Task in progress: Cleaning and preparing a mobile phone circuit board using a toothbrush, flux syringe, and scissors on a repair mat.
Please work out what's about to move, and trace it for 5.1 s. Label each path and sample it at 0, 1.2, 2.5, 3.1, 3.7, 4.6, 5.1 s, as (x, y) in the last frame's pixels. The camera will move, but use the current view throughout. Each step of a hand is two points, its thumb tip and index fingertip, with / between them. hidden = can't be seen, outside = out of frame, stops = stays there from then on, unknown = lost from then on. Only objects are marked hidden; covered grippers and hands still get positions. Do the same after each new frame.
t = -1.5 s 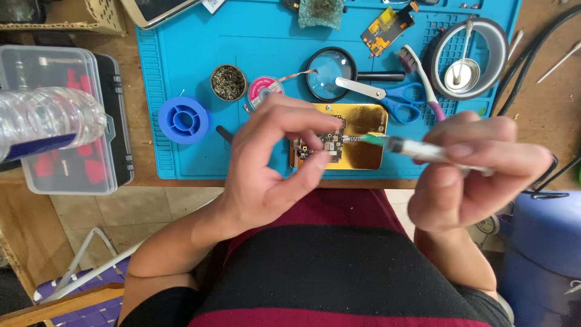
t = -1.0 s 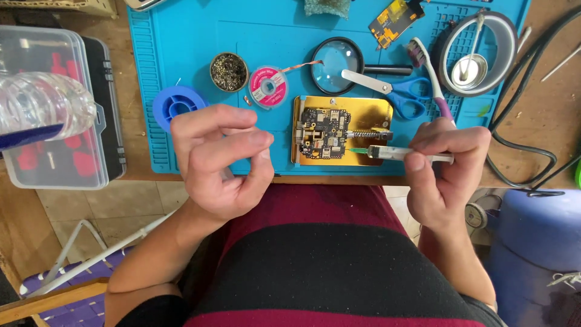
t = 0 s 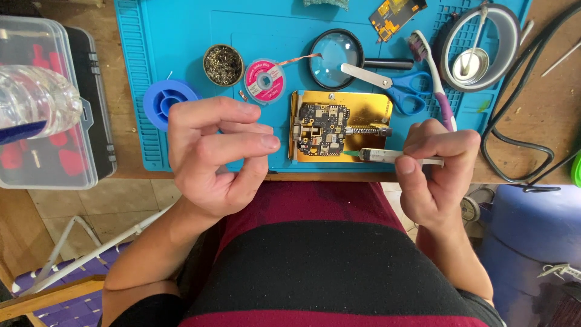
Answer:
clear syringe with green needle hub: (383, 156) (389, 174) (253, 131) (256, 125) stops
pink and white toothbrush: (440, 94) (440, 94) (378, 162) (382, 164) (383, 158) (380, 169) (384, 163)
left hand: (261, 133)/(267, 143) (368, 219)/(360, 169) (258, 141)/(255, 117) (260, 136)/(260, 114) (258, 135)/(256, 111) (263, 133)/(260, 113) (264, 133)/(261, 112)
right hand: (404, 160)/(422, 153) (383, 187)/(430, 187) (390, 166)/(391, 158) (386, 164)/(397, 165) (386, 156)/(396, 160) (384, 166)/(394, 168) (387, 165)/(400, 165)

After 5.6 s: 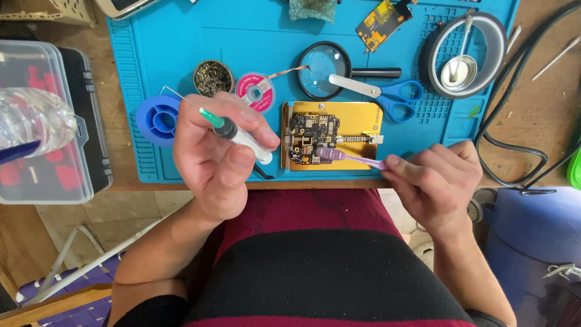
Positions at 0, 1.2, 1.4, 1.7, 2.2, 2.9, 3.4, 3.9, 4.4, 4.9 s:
pink and white toothbrush: (379, 164) (374, 136) (382, 133) (378, 147) (382, 148) (381, 146) (382, 131) (379, 141) (392, 137) (387, 133)
right hand: (382, 165)/(392, 166) (378, 140)/(395, 143) (389, 136)/(402, 142) (382, 151)/(401, 155) (388, 153)/(397, 152) (387, 151)/(395, 145) (386, 135)/(401, 133) (385, 145)/(396, 139) (397, 140)/(410, 142) (391, 135)/(403, 137)

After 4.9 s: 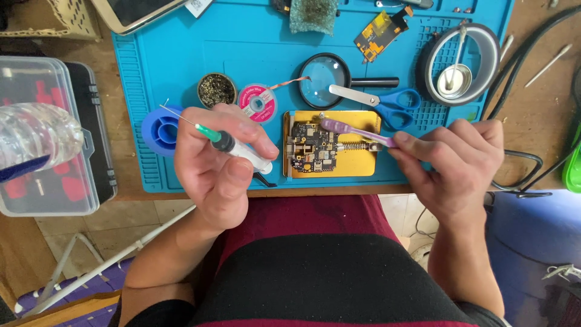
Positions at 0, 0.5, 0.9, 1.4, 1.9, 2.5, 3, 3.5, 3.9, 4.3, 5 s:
clear syringe with green needle hub: (238, 149) (237, 149) (238, 150) (238, 150) (237, 150) (242, 148) (241, 148) (244, 149) (257, 150) (337, 182) (406, 178)
pink and white toothbrush: (386, 141) (378, 146) (389, 146) (378, 145) (382, 152) (391, 160) (378, 147) (366, 167) (445, 142) (439, 130) (420, 115)
left hand: (244, 159)/(245, 138) (243, 162)/(244, 137) (243, 161)/(244, 138) (243, 162)/(244, 138) (243, 161)/(244, 137) (248, 159)/(248, 136) (248, 157)/(248, 136) (249, 158)/(249, 138) (261, 160)/(267, 139) (336, 196)/(352, 167) (347, 201)/(353, 127)
right hand: (390, 142)/(402, 144) (384, 146)/(394, 145) (392, 144)/(404, 148) (382, 146)/(394, 146) (390, 152)/(398, 152) (397, 160)/(406, 160) (384, 149)/(393, 146) (371, 170)/(379, 169) (443, 149)/(454, 142) (370, 230)/(407, 181) (437, 193)/(459, 181)

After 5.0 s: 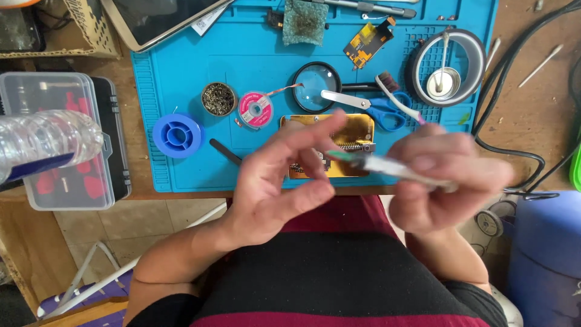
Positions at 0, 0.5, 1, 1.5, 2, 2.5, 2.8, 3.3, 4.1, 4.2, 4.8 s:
clear syringe with green needle hub: (385, 166) (373, 164) (362, 164) (365, 139) (390, 121) (345, 164) (352, 162) (377, 160) (352, 138) (382, 138) (418, 144)
left hand: (330, 188)/(335, 121) (235, 146)/(228, 134) (240, 147)/(239, 143) (240, 146)/(240, 145) (244, 147)/(238, 143) (235, 148)/(237, 148) (237, 147)/(238, 147) (244, 152)/(241, 144) (240, 152)/(240, 144) (241, 153)/(241, 143) (319, 189)/(328, 171)
right hand: (412, 179)/(434, 167) (390, 164)/(404, 158) (377, 164)/(394, 155) (380, 137)/(402, 128) (411, 123)/(440, 118) (356, 165)/(376, 154) (363, 161)/(387, 153) (389, 156)/(413, 151) (366, 137)/(392, 130) (394, 137)/(424, 133) (400, 154)/(446, 158)

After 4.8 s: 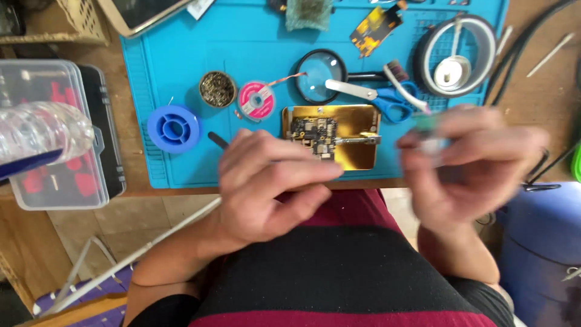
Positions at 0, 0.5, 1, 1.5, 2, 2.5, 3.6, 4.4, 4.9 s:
clear syringe with green needle hub: (430, 138) (290, 159) (247, 151) (247, 149) (245, 145) (241, 149) (248, 142) (248, 142) (243, 144)
pink and white toothbrush: (419, 104) (419, 104) (373, 156) (383, 148) (366, 157) (360, 144) (368, 178) (369, 171) (349, 176)
left hand: (327, 186)/(336, 166) (299, 166)/(299, 151) (245, 156)/(256, 140) (243, 155)/(257, 138) (240, 149)/(255, 136) (236, 152)/(253, 140) (243, 144)/(255, 135) (245, 145)/(253, 136) (238, 146)/(250, 137)
right hand: (411, 149)/(460, 152) (410, 140)/(456, 103) (391, 165)/(385, 148) (393, 159)/(402, 145) (372, 161)/(374, 153) (358, 156)/(372, 136) (376, 176)/(388, 175) (376, 171)/(386, 164) (350, 178)/(358, 164)

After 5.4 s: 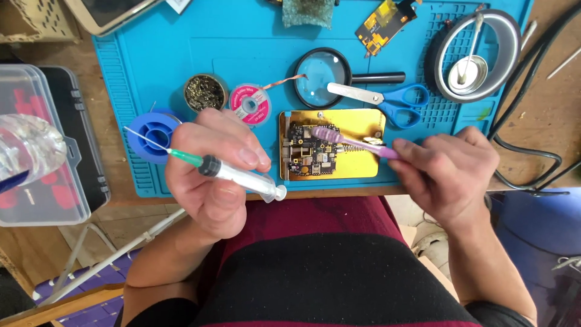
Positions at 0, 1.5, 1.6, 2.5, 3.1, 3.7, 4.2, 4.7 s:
pink and white toothbrush: (381, 151) (365, 146) (360, 154) (371, 183) (394, 170) (362, 154) (393, 154) (352, 185)
right hand: (392, 158)/(399, 148) (368, 149)/(384, 143) (361, 161)/(373, 154) (373, 186)/(386, 177) (394, 172)/(409, 164) (359, 157)/(375, 153) (397, 154)/(416, 160) (354, 187)/(365, 175)

